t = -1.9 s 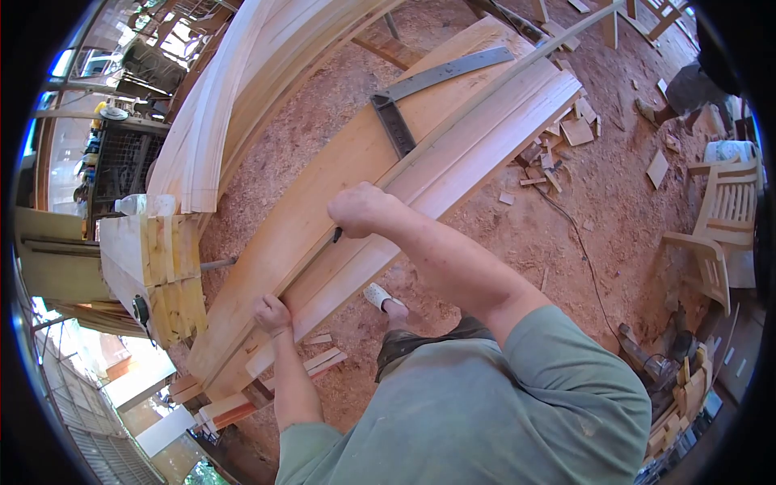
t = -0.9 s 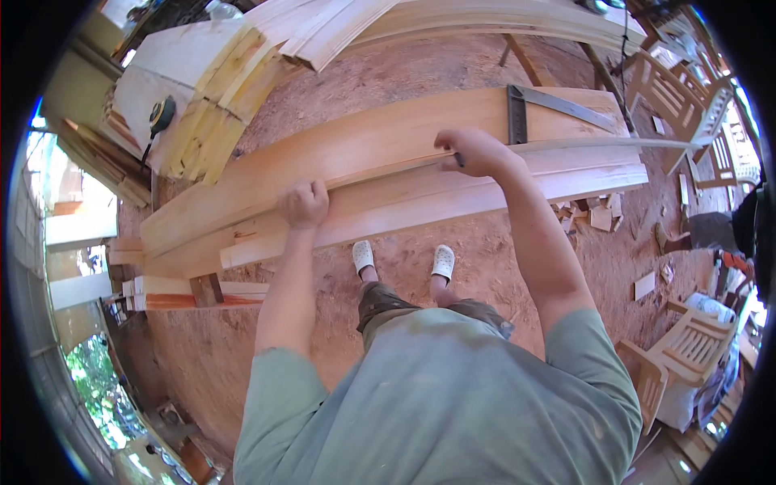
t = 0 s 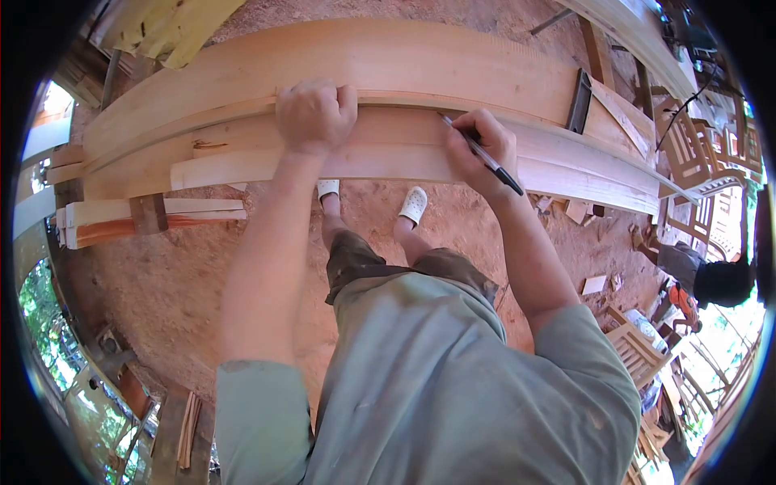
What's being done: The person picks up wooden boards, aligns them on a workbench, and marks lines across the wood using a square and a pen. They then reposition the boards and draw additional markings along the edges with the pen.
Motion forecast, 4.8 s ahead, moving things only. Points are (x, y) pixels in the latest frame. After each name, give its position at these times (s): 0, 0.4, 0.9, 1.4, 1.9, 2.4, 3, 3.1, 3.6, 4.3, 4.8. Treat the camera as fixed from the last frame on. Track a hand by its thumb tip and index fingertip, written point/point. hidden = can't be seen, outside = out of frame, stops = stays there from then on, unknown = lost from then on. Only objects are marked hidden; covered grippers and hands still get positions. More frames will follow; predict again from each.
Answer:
long thin wooden strip: (406, 101) (411, 101) (415, 101) (417, 102) (418, 101) (395, 99) (383, 97) (383, 98) (383, 98) (367, 99) (377, 104)
black-capped pen: (481, 154) (477, 152) (478, 152) (479, 154) (478, 154) (449, 145) (444, 147) (443, 148) (446, 148) (401, 151) (224, 155)
left hand: (341, 86)/(333, 103) (339, 84)/(329, 103) (340, 84)/(329, 101) (340, 87)/(330, 103) (341, 85)/(329, 101) (342, 84)/(332, 102) (343, 86)/(333, 101) (344, 86)/(333, 101) (345, 86)/(334, 101) (352, 86)/(350, 98) (368, 92)/(360, 109)
right hand: (451, 133)/(457, 129) (450, 131)/(456, 127) (451, 130)/(457, 127) (451, 132)/(457, 127) (450, 131)/(458, 128) (416, 126)/(423, 123) (413, 127)/(419, 120) (414, 128)/(419, 121) (414, 128)/(421, 124) (359, 133)/(359, 116) (210, 162)/(210, 151)

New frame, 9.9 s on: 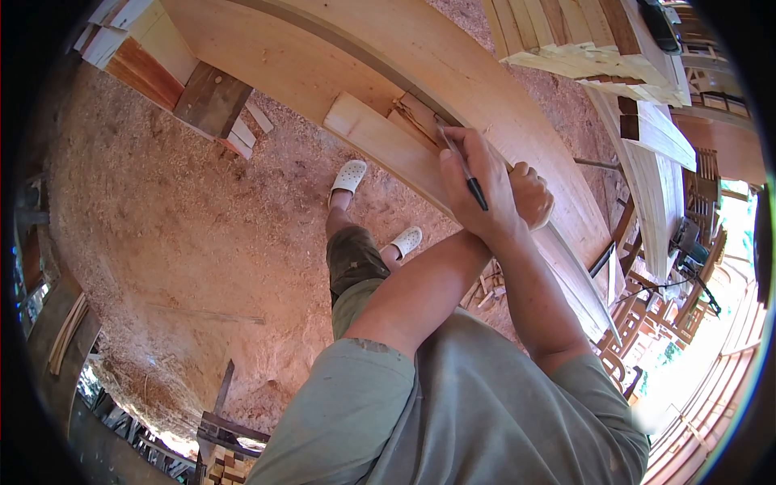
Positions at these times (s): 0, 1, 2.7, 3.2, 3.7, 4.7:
long thin wooden strip: (552, 227) (551, 228) (552, 228) (540, 212) (523, 197) (572, 206)
black-capped pen: (463, 169) (446, 145) (446, 146) (586, 236) (587, 279) (600, 233)
left hand: (543, 204)/(530, 207) (544, 208)/(532, 209) (543, 208)/(532, 207) (542, 200)/(529, 199) (537, 193)/(525, 193) (532, 146)/(506, 121)
right hand: (447, 157)/(452, 135) (428, 134)/(434, 113) (429, 135)/(435, 116) (578, 220)/(584, 208) (580, 270)/(590, 264) (599, 229)/(599, 230)

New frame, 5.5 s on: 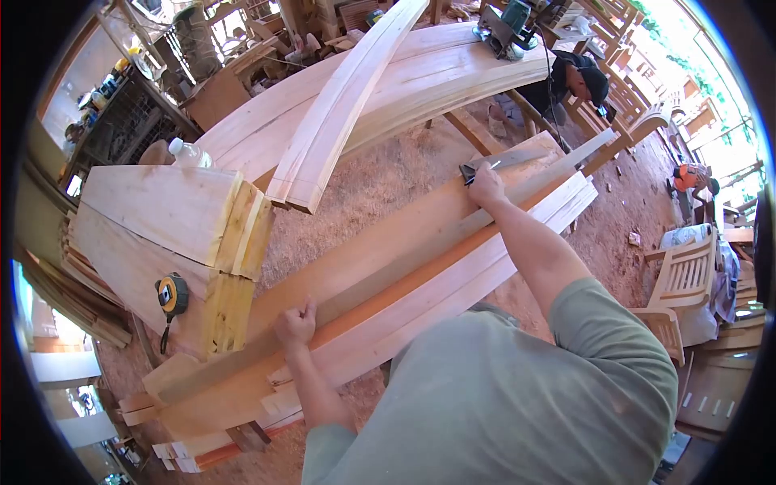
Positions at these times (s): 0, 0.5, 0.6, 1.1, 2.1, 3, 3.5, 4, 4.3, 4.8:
long thin wooden strip: (394, 269) (396, 270) (397, 269) (398, 255) (481, 201) stops
black-capped pen: (483, 173) (464, 178) (463, 178) (500, 167) (645, 220) (603, 241) (599, 233) (600, 229) (622, 197) (593, 187)
metal try square: (491, 165) (468, 162) (467, 161) (478, 172) (606, 202) (568, 193) stops
left hand: (316, 302)/(304, 317) (327, 310)/(306, 321) (326, 310)/(305, 321) (285, 311)/(272, 318) (597, 242)/(597, 250) (544, 183)/(529, 195) (544, 177)/(529, 188) stops
right hand: (471, 182)/(480, 174) (453, 192)/(462, 178) (454, 193)/(460, 177) (478, 167)/(493, 160) (629, 218)/(637, 211) (598, 236)/(595, 240) (595, 233)/(591, 233) (598, 226)/(592, 226) (614, 192)/(608, 190) (589, 183)/(583, 178)

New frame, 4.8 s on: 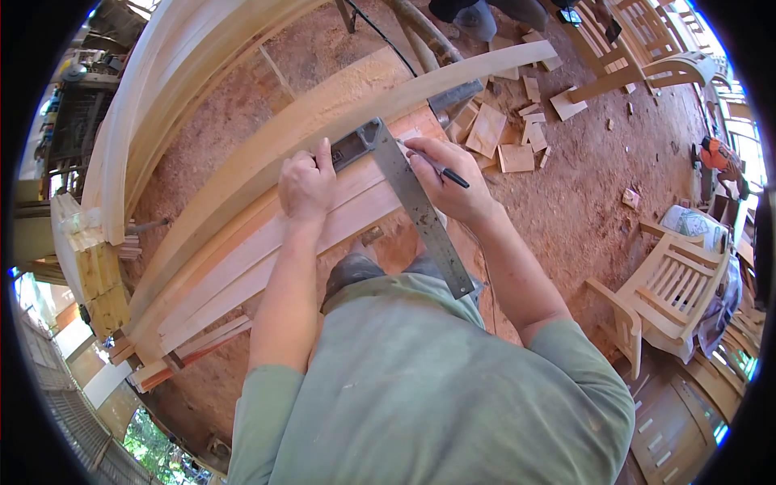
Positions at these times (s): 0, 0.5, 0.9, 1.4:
black-capped pen: (435, 165) (432, 163) (448, 180) (429, 126)
right hand: (418, 160)/(413, 146) (417, 159)/(412, 149) (431, 177)/(427, 171) (410, 142)/(424, 146)

